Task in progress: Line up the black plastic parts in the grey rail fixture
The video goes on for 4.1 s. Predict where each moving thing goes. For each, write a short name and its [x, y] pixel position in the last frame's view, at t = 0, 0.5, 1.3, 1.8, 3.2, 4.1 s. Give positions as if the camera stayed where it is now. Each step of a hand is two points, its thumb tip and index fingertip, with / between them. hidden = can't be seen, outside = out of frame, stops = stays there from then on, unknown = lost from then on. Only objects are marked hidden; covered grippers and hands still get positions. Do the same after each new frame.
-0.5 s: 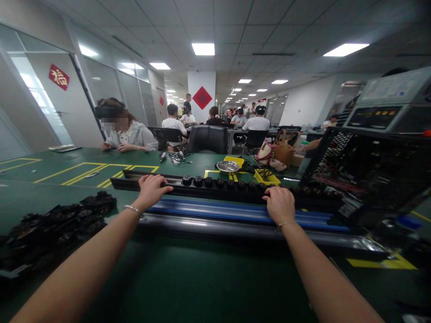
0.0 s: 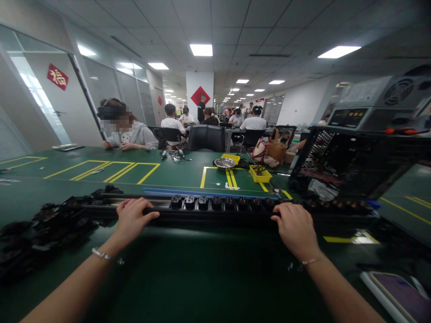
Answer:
long dark grey rail fixture: [228, 214] [231, 232] [236, 216] stops
black plastic part: [176, 203] [179, 220] [189, 206] [191, 205] [182, 203] [176, 203]
black plastic part: [190, 203] [191, 221] [199, 206] stops
black plastic part: [203, 204] [204, 222] [210, 207] stops
left hand: [157, 211]/[151, 213] [159, 228]/[154, 229] [173, 213]/[168, 213] [176, 213]/[171, 212] [190, 213]/[188, 202] [183, 210]/[183, 203]
right hand: [274, 216]/[274, 214] [276, 238]/[276, 236] [268, 220]/[268, 219] [256, 217]/[256, 209] [230, 207]/[235, 204] [230, 208]/[234, 205]

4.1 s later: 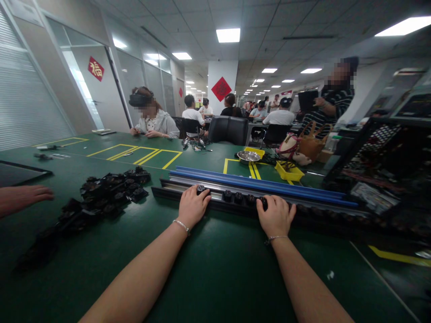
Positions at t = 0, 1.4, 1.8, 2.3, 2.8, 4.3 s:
black plastic part: [201, 189] [191, 188] [188, 187] [184, 186] [181, 185] [168, 183]
left hand: [210, 197]/[209, 190] [200, 192]/[199, 188] [197, 191]/[195, 187] [193, 190]/[191, 187] [189, 189]/[188, 187] [176, 185]/[174, 185]

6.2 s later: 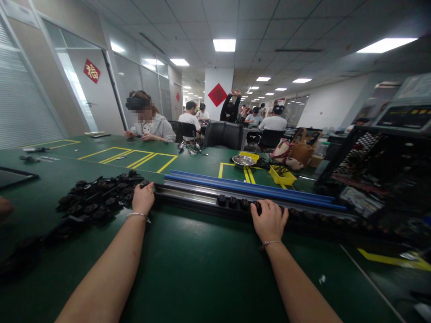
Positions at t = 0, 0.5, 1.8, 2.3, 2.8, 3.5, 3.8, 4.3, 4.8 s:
black plastic part: [137, 185] [126, 185] hidden hidden hidden hidden hidden hidden hidden
black plastic part: [222, 200] [222, 200] [222, 200] [220, 199] [218, 199] [216, 199] [215, 198] [214, 198] [212, 198]

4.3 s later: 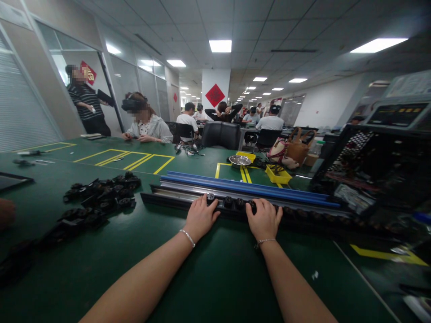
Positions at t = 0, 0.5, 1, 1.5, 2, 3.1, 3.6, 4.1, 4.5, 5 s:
black plastic part: [210, 198] [208, 198] [206, 197] [201, 196] [196, 195] [181, 192] [176, 191] [171, 191] [166, 190] [161, 189]
left hand: [219, 212]/[217, 200] [216, 210]/[215, 199] [215, 209]/[213, 199] [211, 206]/[209, 200] [205, 203]/[203, 198] [187, 196]/[187, 197] [182, 195]/[182, 197] [176, 194]/[176, 196] [171, 193]/[171, 196] [166, 192]/[166, 195]

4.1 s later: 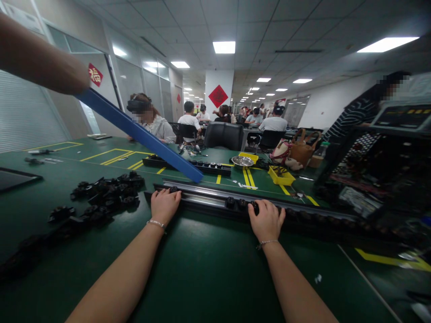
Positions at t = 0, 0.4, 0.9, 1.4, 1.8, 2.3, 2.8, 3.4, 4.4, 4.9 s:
black plastic part: [174, 190] [169, 189] [165, 188] [160, 188] [158, 187] [155, 187] [153, 187] [148, 186] [126, 189] hidden
left hand: [179, 194]/[179, 195] [174, 193]/[174, 195] [170, 191]/[169, 195] [166, 190]/[165, 192] [164, 190]/[164, 192] [161, 189]/[161, 192] [158, 188]/[158, 191] [152, 187]/[154, 188] [136, 190]/[136, 189] [170, 186]/[170, 179]

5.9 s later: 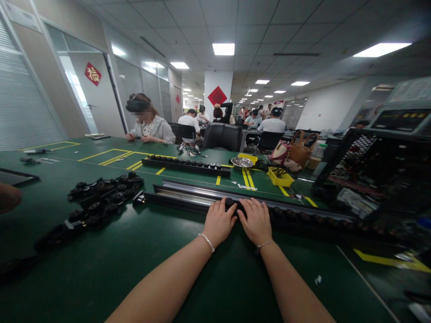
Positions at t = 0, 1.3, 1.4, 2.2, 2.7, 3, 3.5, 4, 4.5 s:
black plastic part: [230, 204] [217, 200] [216, 199] [210, 198] [207, 197] [205, 197] [201, 196] [198, 195] [196, 195]
left hand: [236, 217]/[236, 204] [225, 208]/[224, 202] [224, 207]/[223, 202] [217, 204]/[217, 201] [213, 203]/[214, 201] [212, 203]/[212, 201] [207, 202]/[208, 200] [204, 201]/[205, 199] [202, 200]/[203, 199]

